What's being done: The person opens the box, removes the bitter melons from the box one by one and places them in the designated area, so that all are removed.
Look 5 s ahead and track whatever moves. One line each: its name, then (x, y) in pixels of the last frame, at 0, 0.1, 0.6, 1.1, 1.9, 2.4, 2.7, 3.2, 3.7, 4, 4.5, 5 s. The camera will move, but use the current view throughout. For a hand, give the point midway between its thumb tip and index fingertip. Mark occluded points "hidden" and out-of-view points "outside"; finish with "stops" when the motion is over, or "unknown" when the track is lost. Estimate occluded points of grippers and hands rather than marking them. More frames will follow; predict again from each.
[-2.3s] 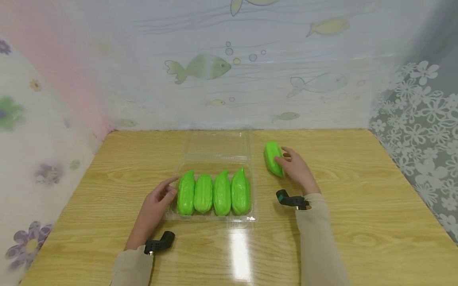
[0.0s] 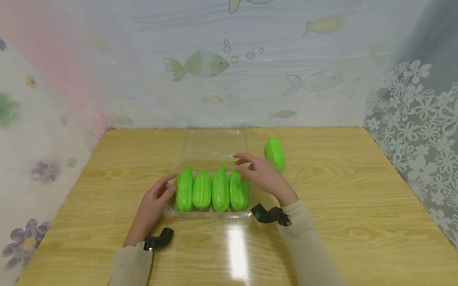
green bitter melon: (220, 190) (220, 190) (220, 190) (219, 188) (219, 190) (219, 193) (219, 193) (219, 194) (219, 193) (222, 191) (224, 180) (227, 174)
green bitter melon: (202, 190) (202, 190) (202, 190) (202, 190) (202, 190) (202, 190) (202, 190) (197, 187) (194, 185) (193, 184) (203, 185) (212, 182)
right hand: (231, 162) (227, 163) (217, 172) (215, 176) (214, 180) (209, 187) (210, 190) (209, 189) (211, 187) (212, 183) (218, 171) (221, 164)

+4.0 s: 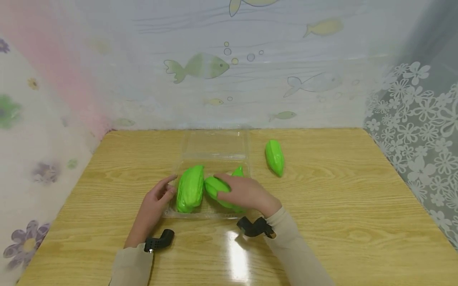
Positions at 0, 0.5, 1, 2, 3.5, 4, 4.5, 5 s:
green bitter melon: (223, 192) (224, 182) (227, 175) (243, 164) (270, 154) (275, 153) (282, 151) (287, 152)
green bitter melon: (193, 186) (203, 186) (213, 184) stops
right hand: (213, 185) (218, 173) (222, 166) (240, 151) (271, 142) (278, 143) (286, 142) (291, 144)

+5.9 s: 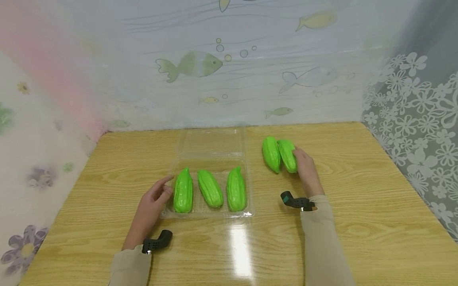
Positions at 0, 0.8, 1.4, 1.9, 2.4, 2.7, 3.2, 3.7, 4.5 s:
green bitter melon: (288, 156) (283, 159) (278, 160) stops
right hand: (293, 147) (283, 150) (280, 151) (278, 151) (279, 152) (281, 151) (287, 148) (288, 144) (265, 145)

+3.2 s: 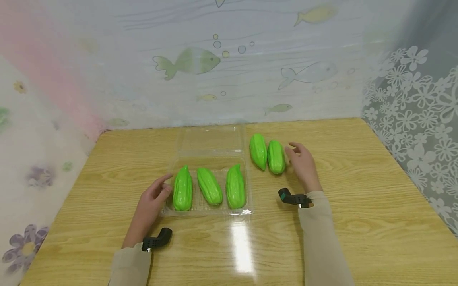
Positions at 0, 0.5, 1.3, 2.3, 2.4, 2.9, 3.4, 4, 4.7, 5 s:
green bitter melon: (235, 188) (235, 188) (235, 188) (235, 188) (235, 188) (233, 186) (233, 186) (226, 187) (223, 188) (218, 188)
green bitter melon: (210, 186) (210, 186) (210, 186) (210, 186) (210, 186) (210, 186) (210, 186) (206, 187) (204, 188) (200, 188)
right hand: (285, 144) (286, 140) (262, 141) (229, 155) (228, 158) (223, 164) (222, 171) (219, 176) (215, 183) (212, 183)

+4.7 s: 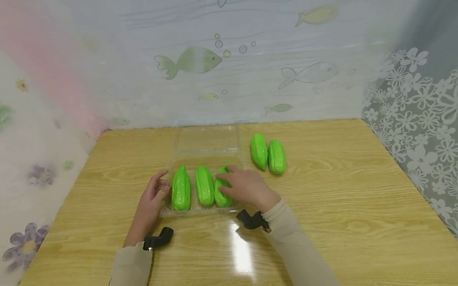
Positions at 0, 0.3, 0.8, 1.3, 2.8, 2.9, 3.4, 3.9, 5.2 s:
green bitter melon: (223, 188) (219, 188) (216, 187) (217, 183) (219, 188) (219, 188) (223, 188) (230, 182) (256, 165)
left hand: (165, 178) (165, 178) (165, 178) (166, 178) (165, 180) (165, 181) (164, 189) stops
right hand: (216, 182) (212, 183) (206, 184) (209, 186) (211, 189) (212, 189) (217, 188) (223, 179) (251, 155)

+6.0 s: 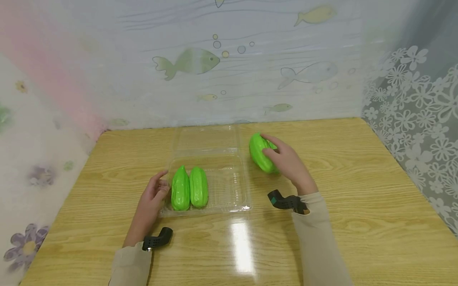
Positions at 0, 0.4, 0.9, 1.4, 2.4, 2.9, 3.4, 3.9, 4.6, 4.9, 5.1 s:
green bitter melon: (263, 153) (270, 144) (275, 141) (282, 143) (291, 148) (291, 152) (291, 154) stops
left hand: (165, 178) (166, 172) (166, 165) (166, 166) (166, 168) (165, 170) (165, 176) (166, 176) unknown
right hand: (260, 141) (271, 131) (272, 128) (280, 130) (292, 135) (291, 140) stops

